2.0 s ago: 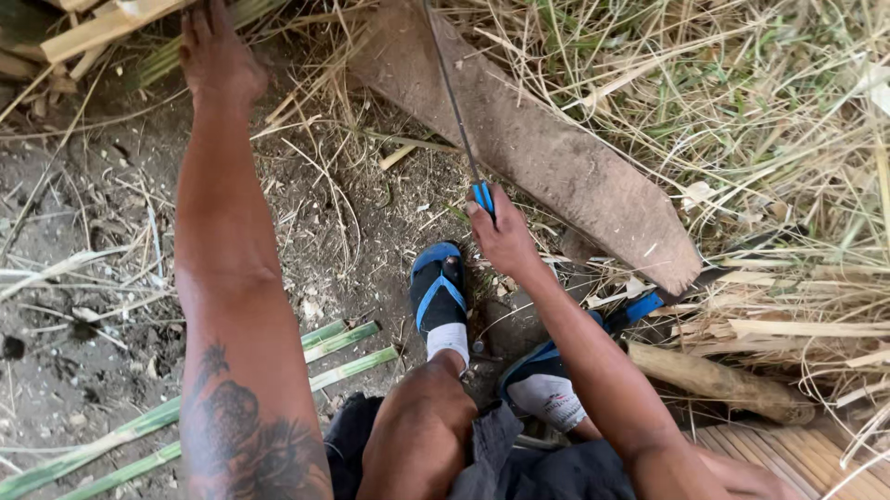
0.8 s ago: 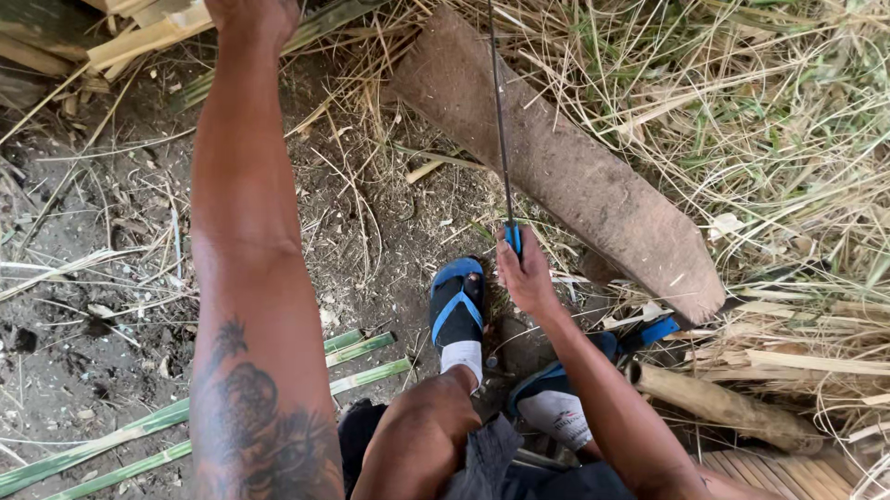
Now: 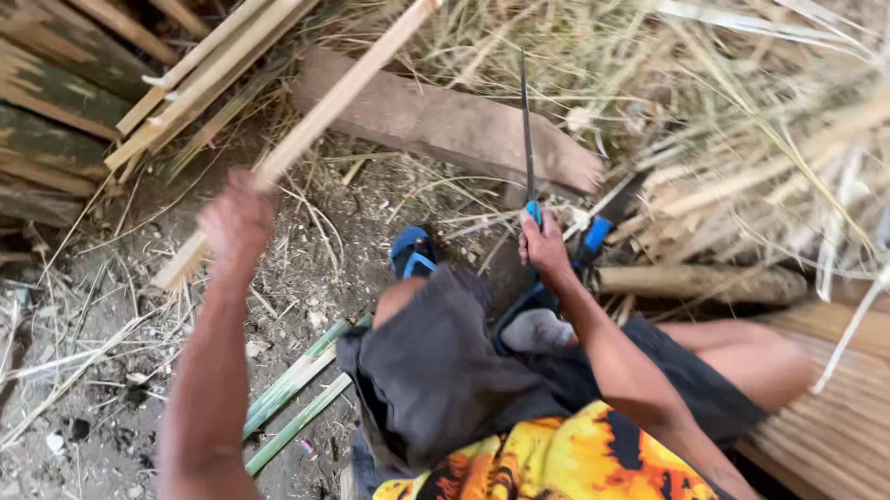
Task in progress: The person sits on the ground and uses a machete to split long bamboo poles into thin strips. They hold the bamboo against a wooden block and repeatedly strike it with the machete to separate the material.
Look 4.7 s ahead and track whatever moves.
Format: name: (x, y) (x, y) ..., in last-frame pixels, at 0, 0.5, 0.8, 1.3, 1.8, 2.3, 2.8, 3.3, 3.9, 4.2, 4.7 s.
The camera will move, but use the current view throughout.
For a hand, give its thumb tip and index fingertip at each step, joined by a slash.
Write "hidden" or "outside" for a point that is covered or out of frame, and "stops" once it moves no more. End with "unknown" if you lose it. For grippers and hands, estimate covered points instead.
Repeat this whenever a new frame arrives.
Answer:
blue-handled machete: (528, 153) (616, 180) (539, 199) (525, 191) (568, 159) (537, 158) (561, 147) (594, 148) (506, 193) (536, 177) (547, 181)
long bamboo slat: (306, 132) (483, 179) (498, 195) (474, 224) (471, 216) (448, 224) (428, 221) (422, 249) (408, 257) (398, 265) (401, 277)
left hand: (261, 179)/(244, 195) (468, 209)/(467, 201) (469, 233)/(467, 238) (436, 291)/(430, 283) (441, 275)/(415, 262) (407, 290)/(387, 280) (412, 263)/(386, 245) (416, 281)/(389, 267) (462, 226)/(436, 214) (421, 252)/(405, 245) (452, 256)/(427, 241)
right hand: (525, 216)/(526, 225) (603, 251)/(608, 246) (570, 256)/(586, 251) (567, 242)/(586, 233) (596, 217)/(615, 217) (562, 237)/(586, 231) (578, 202)/(594, 200) (614, 205)/(631, 210) (550, 239)/(569, 230) (568, 231)/(583, 218) (567, 237)/(587, 233)

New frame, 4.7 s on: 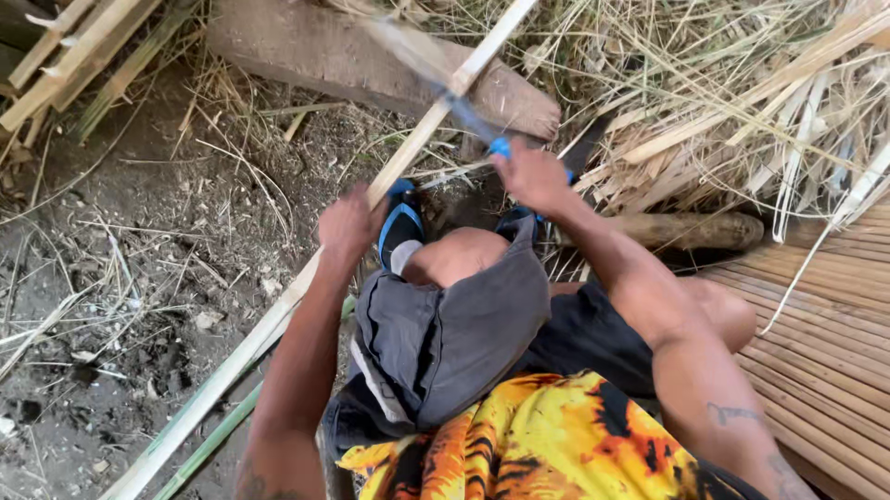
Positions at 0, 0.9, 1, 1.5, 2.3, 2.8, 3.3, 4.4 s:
blue-handled machete: (463, 111) (539, 62) (500, 80) (521, 64) (405, 162) (527, 53) (435, 87) (595, 102)
long bamboo slat: (341, 233) (340, 246) (339, 249) (341, 236) (342, 249) (343, 260) (345, 247) (343, 275)
thin bent bamboo shaving: hidden (318, 214) (333, 224) (334, 212) (301, 242) (257, 228) (266, 244) (251, 269)
left hand: (387, 204)/(361, 195) (344, 264)/(322, 242) (351, 258)/(329, 247) (364, 244)/(341, 231) (367, 224)/(350, 217) (324, 297)/(307, 291) (403, 198)/(385, 184) (276, 263)/(248, 239)
right hand: (492, 163)/(513, 158) (551, 100)/(575, 105) (527, 130)/(551, 122) (551, 115)/(575, 115) (516, 119)/(530, 115) (556, 89)/(585, 87) (488, 139)/(515, 134) (582, 159)/(574, 173)

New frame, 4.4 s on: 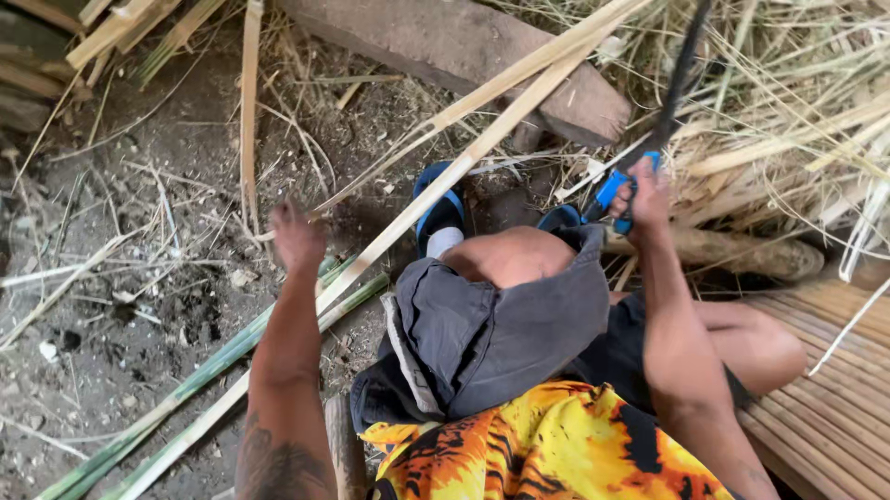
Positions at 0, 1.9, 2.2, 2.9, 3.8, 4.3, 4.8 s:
blue-handled machete: (672, 100) (576, 165) (693, 156) hidden (598, 70) (494, 119) (548, 73)
long bamboo slat: (378, 244) (378, 244) (391, 209) (421, 124) (383, 203) (398, 207) (389, 219)
left hand: (316, 222)/(293, 195) (767, 11)/outside (711, 36)/(730, 0) (506, 90)/(504, 72) (414, 193)/(411, 163) (462, 159)/(449, 155) (453, 167)/(441, 164)
right hand: (646, 158)/(634, 172) (567, 179)/(569, 181) (696, 205)/(697, 207) unknown

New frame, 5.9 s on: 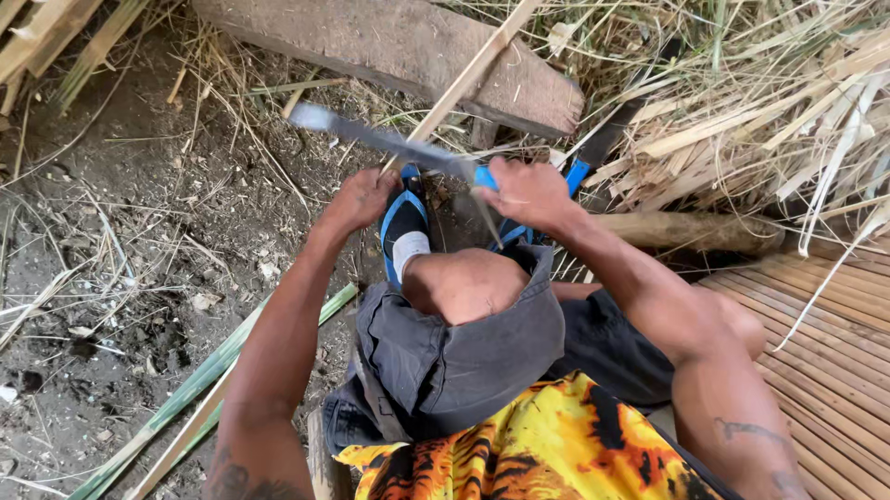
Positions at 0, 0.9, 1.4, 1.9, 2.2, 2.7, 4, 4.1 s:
blue-handled machete: (414, 150) (587, 20) (485, 94) (671, 24) (423, 154) (442, 160) (423, 158) (521, 60)
long bamboo slat: (355, 208) (351, 218) (344, 213) (347, 230) (342, 230) (342, 232) (365, 229) (351, 243)
left hand: (390, 176)/(388, 187) (344, 231)/(345, 237) (346, 221)/(338, 220) (347, 244)/(334, 235) (382, 185)/(371, 165) (369, 204)/(363, 196) (395, 189)/(393, 189) (372, 214)/(375, 212)
right hand: (490, 172)/(514, 158) (599, 76)/(632, 78) (546, 150)/(563, 143) (662, 63)/(679, 83) (486, 193)/(513, 181) (519, 174)/(542, 165) (499, 169)/(522, 159) (547, 119)/(568, 119)

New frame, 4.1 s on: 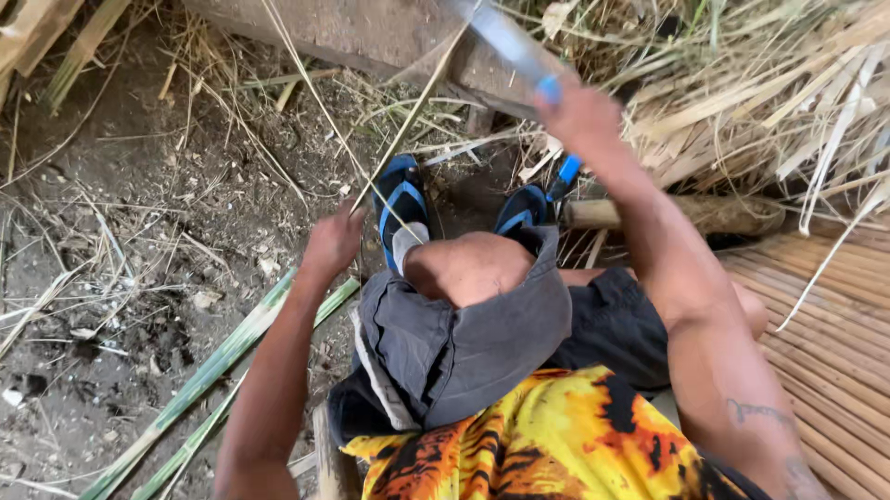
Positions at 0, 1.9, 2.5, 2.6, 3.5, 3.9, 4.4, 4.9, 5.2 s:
blue-handled machete: (508, 42) (632, 62) (496, 35) (484, 20) (542, 49) (543, 61) (445, 78) (434, 88) outside
long bamboo slat: (341, 233) hidden (315, 238) (269, 243) (273, 92) (343, 208) (330, 220) (330, 229) (313, 231)
right hand: (536, 101)/(557, 101) (620, 136)/(609, 164) (521, 101)/(550, 83) (509, 82)/(537, 61) (520, 123)/(538, 130) (545, 128)/(557, 125) (477, 147)/(503, 142) (491, 136)/(519, 123) (593, 40)/(623, 51)

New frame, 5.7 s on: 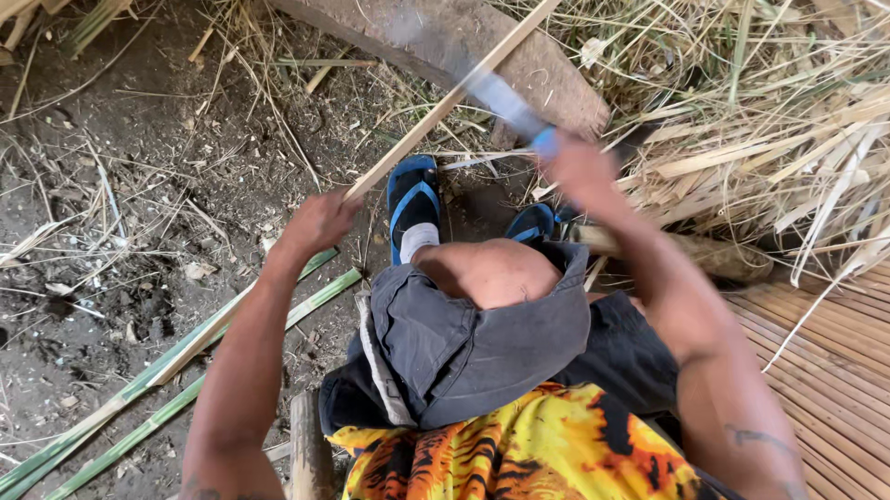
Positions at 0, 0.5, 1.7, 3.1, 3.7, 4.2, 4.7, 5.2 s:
blue-handled machete: (494, 94) (710, 22) (602, 51) (577, 69) (654, 41) (650, 47) (508, 108) (425, 178)
long bamboo slat: (355, 192) (339, 185) (376, 190) (346, 222) (329, 225) (325, 227) (336, 222) (345, 216)
left hand: (356, 197)/(352, 207) (303, 222)/(291, 220) (342, 224)/(336, 219) (377, 201)/(382, 171) (332, 228)/(333, 220) (323, 233)/(311, 237) (349, 214)/(342, 212) (363, 192)/(367, 182)
right hand: (535, 155)/(559, 149) (672, 65)/(684, 83) (602, 109)/(628, 120) (590, 113)/(612, 119) (634, 79)/(648, 93) (633, 88)/(664, 97) (545, 172)/(566, 162) (504, 205)/(525, 194)

